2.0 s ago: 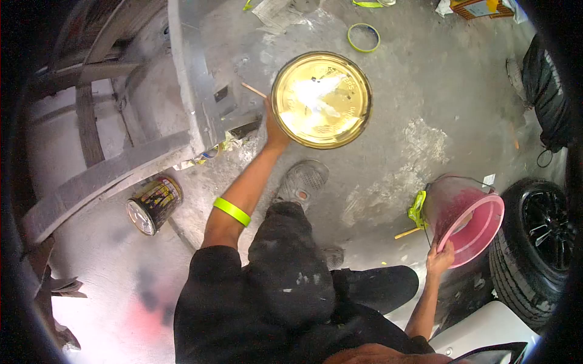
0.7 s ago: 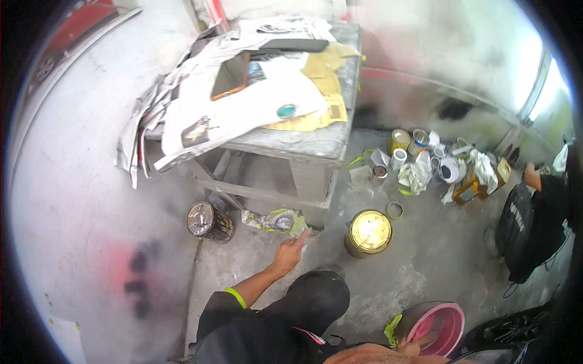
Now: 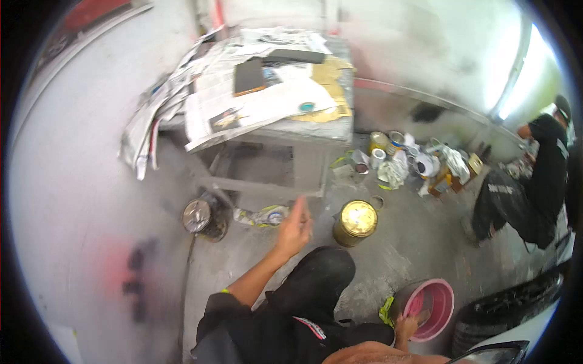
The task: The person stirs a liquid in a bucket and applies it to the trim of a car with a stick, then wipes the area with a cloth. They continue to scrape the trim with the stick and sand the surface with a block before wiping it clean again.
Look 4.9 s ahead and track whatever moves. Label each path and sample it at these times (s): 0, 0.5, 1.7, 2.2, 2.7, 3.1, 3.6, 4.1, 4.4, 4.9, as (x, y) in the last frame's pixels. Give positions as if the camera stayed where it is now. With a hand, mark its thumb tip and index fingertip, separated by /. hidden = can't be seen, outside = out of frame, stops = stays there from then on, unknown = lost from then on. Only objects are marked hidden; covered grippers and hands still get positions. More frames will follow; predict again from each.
thin wooden stick: (302, 217) (369, 247) outside hidden outside outside outside outside outside outside
left hand: (308, 220)/(301, 194) (362, 226)/(365, 221) (480, 359)/(472, 362) (511, 320)/(504, 327) (511, 317)/(504, 325) (508, 322)/(501, 330) (508, 322)/(501, 329) (505, 328)/(498, 333) stops
right hand: (400, 312)/(408, 315) (399, 314)/(408, 314) (476, 362)/(480, 361) unknown

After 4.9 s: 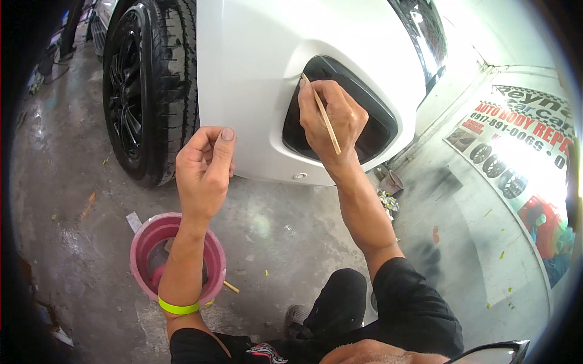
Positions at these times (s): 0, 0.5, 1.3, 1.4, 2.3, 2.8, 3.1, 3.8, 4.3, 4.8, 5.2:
thin wooden stick: (322, 112) (321, 118) (325, 115) (327, 114) (325, 112) (351, 123) (332, 160) (310, 234) (314, 248) (320, 249) (329, 255)
pink cloth: (158, 276) (158, 276) (158, 276) (158, 276) (158, 276) (158, 276) (158, 276) (158, 276) (167, 285) (191, 223) (359, 79)
left hand: (228, 126)/(233, 139) (225, 127)/(230, 139) (218, 128)/(224, 140) (219, 126)/(225, 138) (217, 126)/(224, 139) (223, 128)/(228, 134) (272, 148)/(271, 139) (176, 236)/(178, 237) (175, 276)/(171, 272) (185, 202)/(187, 197) (333, 80)/(330, 53)
right hand: (308, 82)/(314, 89) (306, 89)/(308, 93) (310, 89)/(312, 98) (309, 89)/(311, 99) (309, 84)/(311, 98) (320, 95)/(318, 103) (297, 147)/(294, 152) (284, 237)/(281, 236) (295, 246)/(292, 242) (305, 246)/(302, 243) (314, 251)/(310, 248)

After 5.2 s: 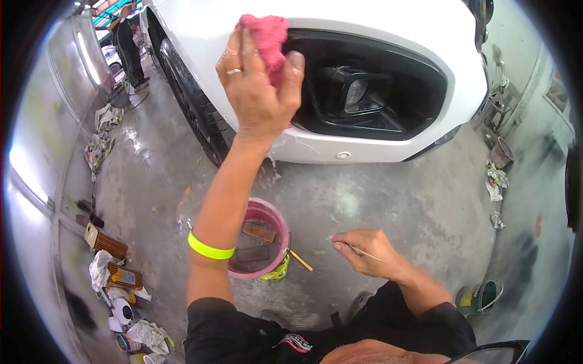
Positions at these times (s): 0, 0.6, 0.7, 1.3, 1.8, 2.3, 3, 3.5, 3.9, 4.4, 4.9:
thin wooden stick: (357, 249) (332, 145) (311, 107) (283, 83) (276, 108) (275, 101) (282, 76) (314, 57) (291, 60) (286, 86) (378, 186)
pink cloth: (266, 44) (241, 183) (229, 181) (234, 188) (237, 186) (234, 187) (240, 186) (244, 186) (245, 185) (247, 185) (245, 215)
left hand: (284, 50)/(260, 28) (262, 168)/(258, 152) (247, 176)/(241, 161) (251, 187)/(245, 184) (252, 186)/(245, 184) (251, 186)/(244, 185) (252, 186)/(245, 184) (251, 187)/(245, 185) (252, 187)/(245, 185) (253, 187)/(246, 184) (252, 206)/(256, 199)
right hand: (338, 243)/(336, 238) (302, 132)/(306, 122) (283, 92)/(285, 87) (259, 73)/(257, 70) (258, 81)/(252, 80) (257, 79)/(253, 77) (261, 70)/(260, 64) (277, 45)/(281, 32) (268, 52)/(254, 42) (260, 82)/(241, 76) (353, 174)/(346, 170)

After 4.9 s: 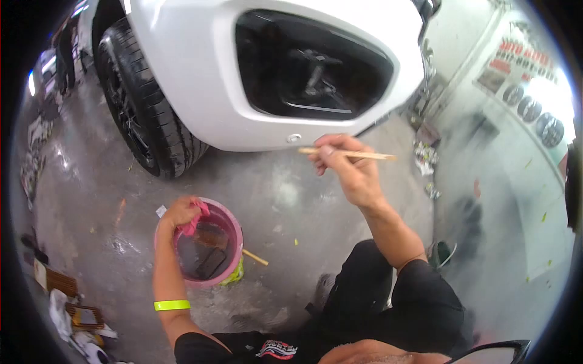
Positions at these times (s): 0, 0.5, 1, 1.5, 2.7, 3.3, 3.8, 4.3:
thin wooden stick: (348, 154) (337, 193) (385, 191) (400, 191) (397, 192) (398, 193) (392, 193) (394, 196)
pink cloth: (193, 217) (217, 253) stops
left hand: (198, 206)/(201, 198) (295, 185)/(295, 180) (392, 82)/(400, 72) (357, 120)/(363, 118) (371, 97)/(354, 97) (349, 100)/(371, 98) (346, 100)/(368, 99) (352, 101)/(367, 98)
right hand: (324, 146)/(314, 144) (326, 193)/(327, 190) (373, 185)/(378, 180) (390, 184)/(394, 178) (385, 184)/(390, 178) (387, 185)/(391, 180) (381, 186)/(385, 180) (387, 188)/(391, 182)

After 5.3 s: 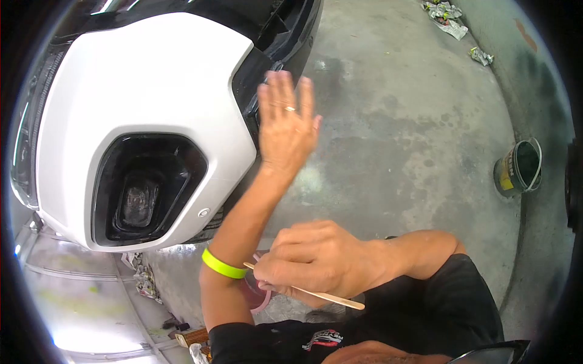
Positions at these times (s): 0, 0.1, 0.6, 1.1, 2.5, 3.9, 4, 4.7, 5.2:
thin wooden stick: (305, 288) (302, 284) (296, 270) (288, 274) (253, 274) (270, 270) (271, 269) (277, 266) (276, 270)
pink cloth: (259, 282) (259, 282) (259, 282) (259, 282) (274, 276) (275, 275) stops
left hand: (318, 114)/(303, 76) (297, 109)/(275, 68) (303, 106)/(270, 63) (269, 207)/(278, 191) (274, 265)/(270, 264) (278, 271)/(275, 268) stops
right hand: (281, 284)/(264, 270) (277, 281)/(262, 266) (265, 264)/(258, 259) (257, 274)/(250, 267) (249, 278)/(244, 273) (265, 275)/(265, 270) (268, 276)/(268, 270) (273, 274)/(276, 268) (274, 278)/(280, 270)

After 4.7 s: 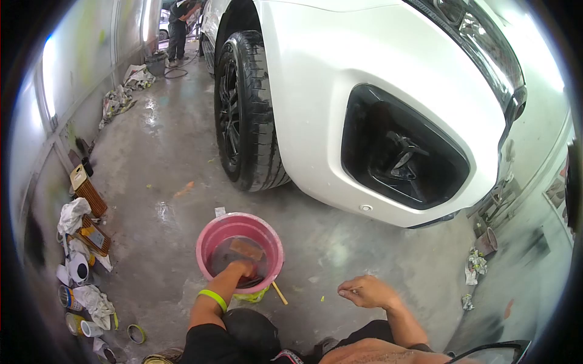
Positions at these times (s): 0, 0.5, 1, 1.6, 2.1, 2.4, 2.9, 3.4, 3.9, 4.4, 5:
thin wooden stick: (352, 289) (335, 290) (336, 287) (340, 289) (344, 288) (345, 288) (343, 290) (344, 289) (336, 294) (325, 292) (322, 285)
right hand: (342, 291)/(341, 289) (328, 293)/(330, 292) (329, 292)/(333, 292) (335, 293)/(337, 292) (341, 293)/(343, 291) (341, 294)/(343, 292) (340, 293)/(342, 292) (342, 293)/(346, 292) (327, 298)/(329, 297) (316, 295)/(319, 294) (316, 288)/(319, 289)

